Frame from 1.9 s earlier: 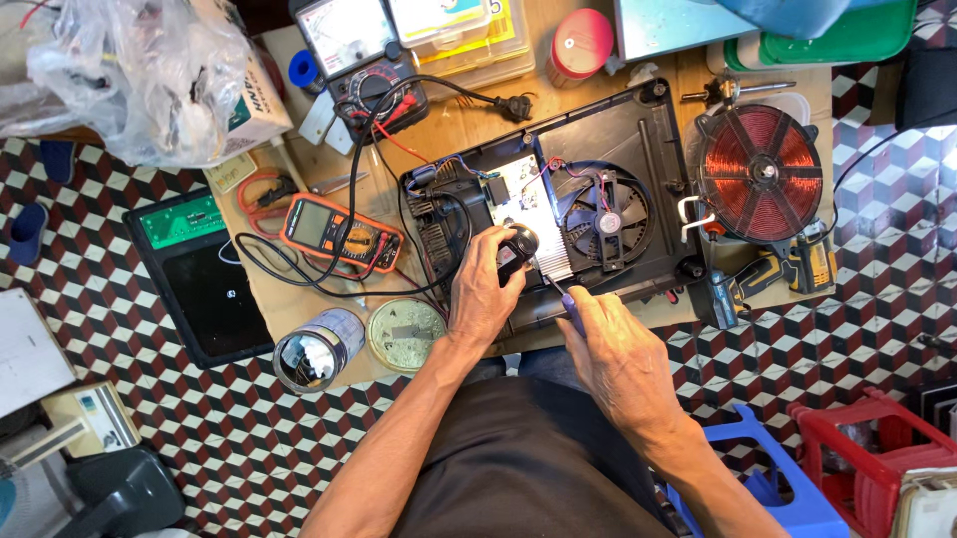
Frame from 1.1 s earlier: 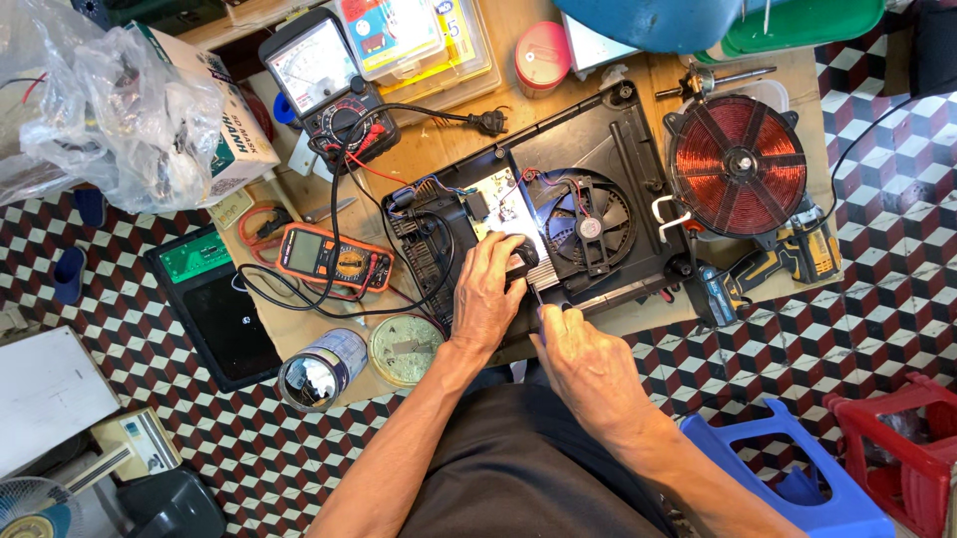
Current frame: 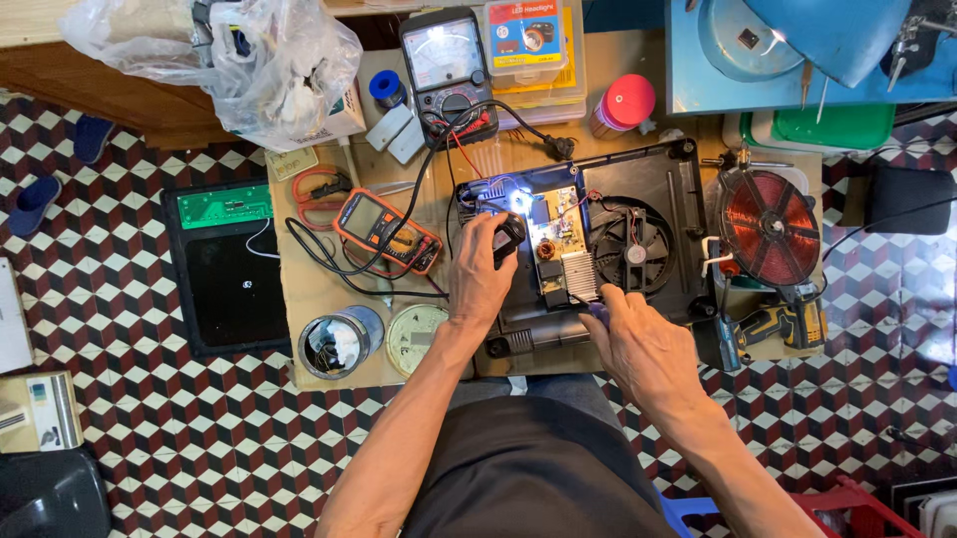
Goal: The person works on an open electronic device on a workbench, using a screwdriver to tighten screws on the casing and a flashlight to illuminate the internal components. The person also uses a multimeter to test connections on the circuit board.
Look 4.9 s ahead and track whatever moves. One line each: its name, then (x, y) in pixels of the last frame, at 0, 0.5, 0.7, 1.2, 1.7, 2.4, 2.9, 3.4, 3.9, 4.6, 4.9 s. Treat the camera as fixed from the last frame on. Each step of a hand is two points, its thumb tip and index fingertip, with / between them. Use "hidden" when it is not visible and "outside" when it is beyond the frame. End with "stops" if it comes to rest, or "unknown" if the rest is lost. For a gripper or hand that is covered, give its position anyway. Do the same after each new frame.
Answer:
purple-handled screwdriver: (595, 311) (587, 314) (587, 312) (588, 301) (588, 297) (585, 307) (602, 307) (601, 308) (590, 305) (616, 323) (628, 331)
small black LED flashlight: (508, 233) (499, 217) (500, 215) (506, 230) (532, 232) (507, 295) (509, 298) (511, 288) (515, 274) (486, 213) (499, 216)
left hand: (511, 252)/(500, 214) (505, 233)/(491, 198) (505, 232)/(491, 197) (519, 241)/(501, 210) (543, 248)/(528, 207) (518, 305)/(502, 275) (519, 309)/(504, 281) (521, 299)/(508, 270) (531, 278)/(514, 261) (505, 217)/(489, 195) (516, 224)/(502, 197)
right hand: (589, 322)/(612, 308) (572, 330)/(608, 325) (568, 323)/(611, 330) (568, 313)/(607, 320) (585, 324)/(605, 292) (591, 331)/(592, 301) (604, 322)/(615, 288) (585, 304)/(604, 282) (562, 298)/(596, 287) (561, 269)/(595, 285) (561, 264)/(591, 285)

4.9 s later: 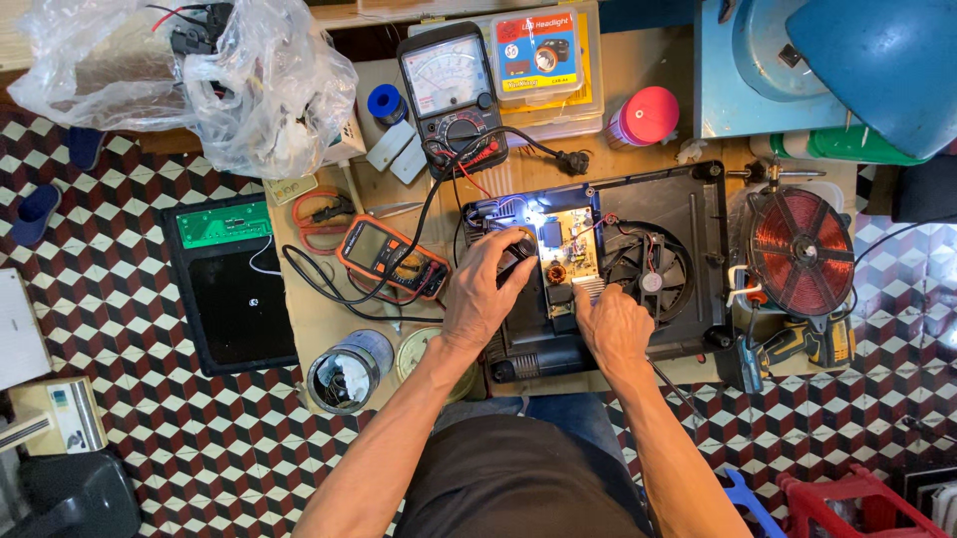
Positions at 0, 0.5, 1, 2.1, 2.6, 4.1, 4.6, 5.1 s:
purple-handled screwdriver: (646, 357) (649, 353) hidden (586, 396) (588, 398) (609, 361) (722, 446) (718, 426)
small black LED flashlight: (514, 254) (539, 257) (526, 316) (527, 339) (531, 349) (526, 334) (526, 308) (526, 308)
left hand: (532, 262)/(517, 235) (554, 267)/(538, 241) (542, 319)/(525, 300) (528, 359)/(521, 330) (465, 392)/(454, 377) (458, 371)/(465, 356) (570, 333)/(586, 336) (568, 335)/(595, 338)
right hand: (576, 287)/(607, 307) (577, 287)/(605, 307) (578, 297)/(612, 308) (536, 340)/(538, 341) (537, 353)/(550, 354) (526, 315)/(551, 338) (786, 428)/(822, 408) (809, 430)/(853, 402)

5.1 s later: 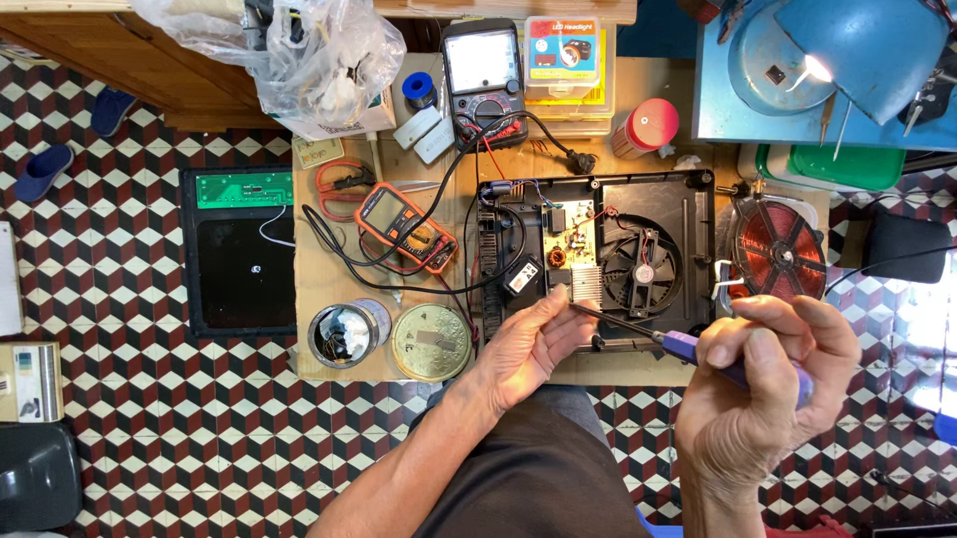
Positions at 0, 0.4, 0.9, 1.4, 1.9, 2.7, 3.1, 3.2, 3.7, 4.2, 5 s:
purple-handled screwdriver: (685, 347) (648, 324) (558, 291) (533, 268) (536, 251) (537, 240) (545, 234) (548, 209) (546, 200) (545, 206) (565, 227)
left hand: (555, 291)/(579, 299) (542, 282)/(558, 289) (526, 235)/(535, 240) (525, 227)/(534, 235) (523, 230)/(532, 221) (525, 235)/(532, 221) (526, 229)/(533, 215) (527, 231)/(530, 218) (526, 228)/(531, 211) (531, 220)/(534, 213) (504, 220)/(514, 220)
right hand: (761, 341)/(796, 316) (685, 314)/(709, 289) (544, 323)/(565, 297) (522, 305)/(530, 278) (523, 279)/(535, 257) (522, 260)/(538, 237) (527, 236)/(547, 219) (530, 215)/(554, 200) (542, 204)/(557, 190) (557, 223)/(556, 203) (579, 247)/(582, 223)

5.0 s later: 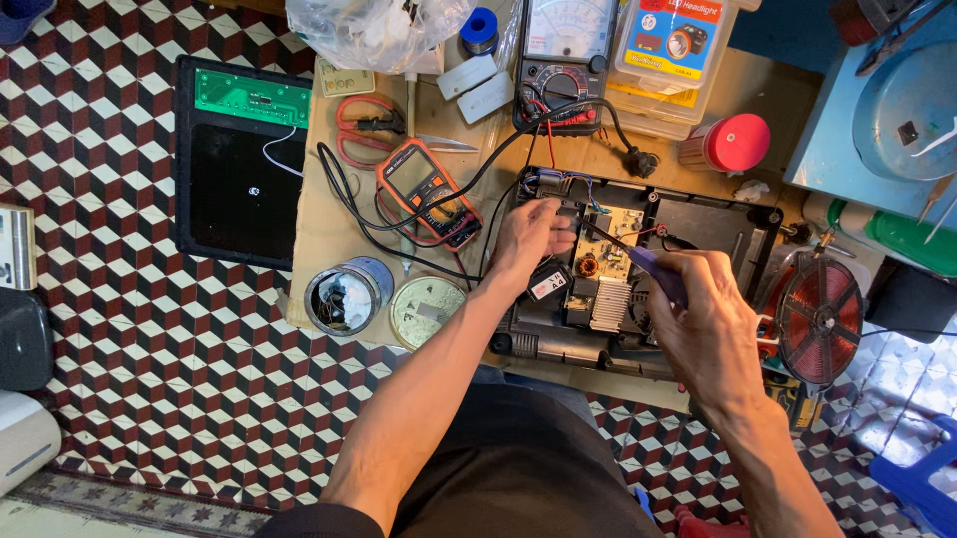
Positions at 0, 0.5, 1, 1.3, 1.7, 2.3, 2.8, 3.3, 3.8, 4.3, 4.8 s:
purple-handled screwdriver: (643, 260) (654, 288) (657, 291) (642, 291) (634, 286) (624, 231) (611, 220) (606, 221) (598, 214) stops
left hand: (554, 205)/(562, 205) (566, 216)/(575, 227) (569, 217)/(574, 227) (572, 220)/(578, 233) (579, 220)/(589, 230) (586, 215)/(585, 195) (589, 218)/(587, 200) stops
right hand: (652, 287)/(665, 262) (668, 316)/(688, 295) (670, 322)/(688, 300) (648, 323)/(667, 299) (631, 310)/(649, 292) (622, 251)/(636, 236) (609, 234)/(623, 229) (602, 239)/(616, 233) (607, 224)/(616, 211) (606, 221)/(617, 208) (601, 218)/(613, 205)

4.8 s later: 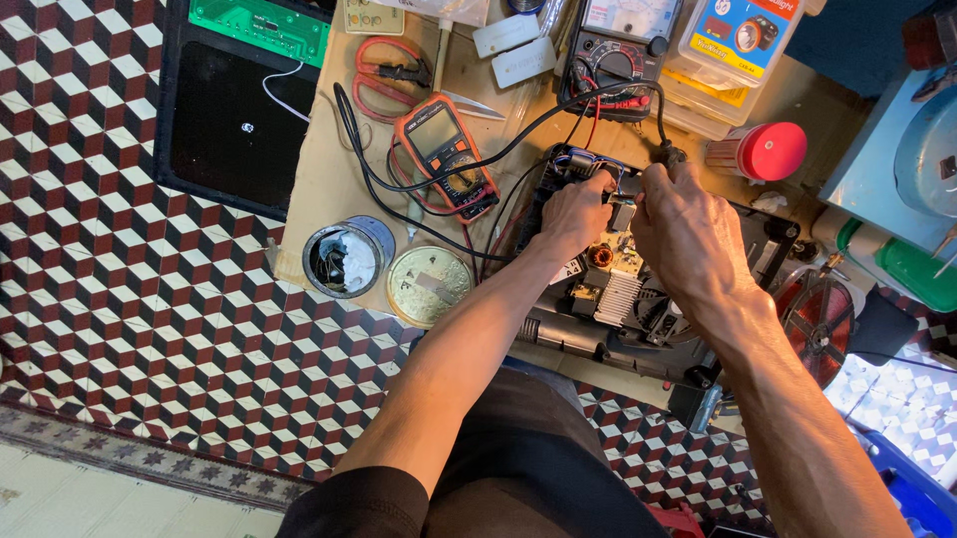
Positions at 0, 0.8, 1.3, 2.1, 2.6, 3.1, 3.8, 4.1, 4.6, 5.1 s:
purple-handled screwdriver: (632, 199) (632, 210) (639, 218) (639, 221) (642, 222) (647, 226) (649, 221) (650, 225) (658, 221) (664, 220)
open black induction cooker base: (644, 267) (633, 289) stops
left hand: (608, 207)/(610, 183) (599, 218)/(608, 203) stops
right hand: (640, 205)/(655, 194) (638, 220)/(656, 203) (634, 223)/(665, 211) (637, 233)/(660, 217) (636, 225)/(660, 218) (642, 231)/(667, 218) (644, 232)/(669, 219) (640, 231)/(667, 224) (647, 224)/(681, 227) (643, 228)/(685, 228)

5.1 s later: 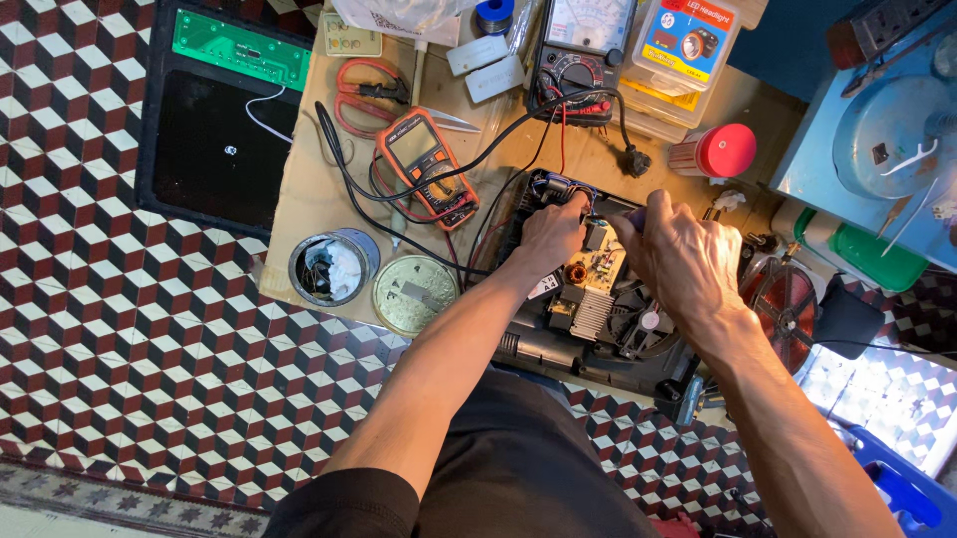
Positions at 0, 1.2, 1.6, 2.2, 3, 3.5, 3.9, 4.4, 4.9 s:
purple-handled screwdriver: (634, 218) (626, 222) (625, 225) (625, 222) (669, 261) (648, 368) (643, 385) (643, 384) (624, 385)
open black induction cooker base: (613, 290) (613, 290) (613, 291) (612, 288) (614, 287) (639, 304) stops
left hand: (581, 227)/(581, 205) (578, 226)/(581, 206) (579, 227)/(580, 206) (575, 225)/(574, 206) (575, 229)/(577, 203) (556, 278)/(558, 265) (534, 338)/(538, 315) (522, 334)/(525, 303) (526, 360)/(520, 362)
right hand: (615, 226)/(654, 225) (640, 249)/(623, 208) (619, 237)/(647, 228) (618, 234)/(640, 222) (679, 273)/(701, 264) (655, 384)/(670, 375) (649, 398)/(664, 392) (647, 395)/(662, 390) (622, 408)/(641, 386)

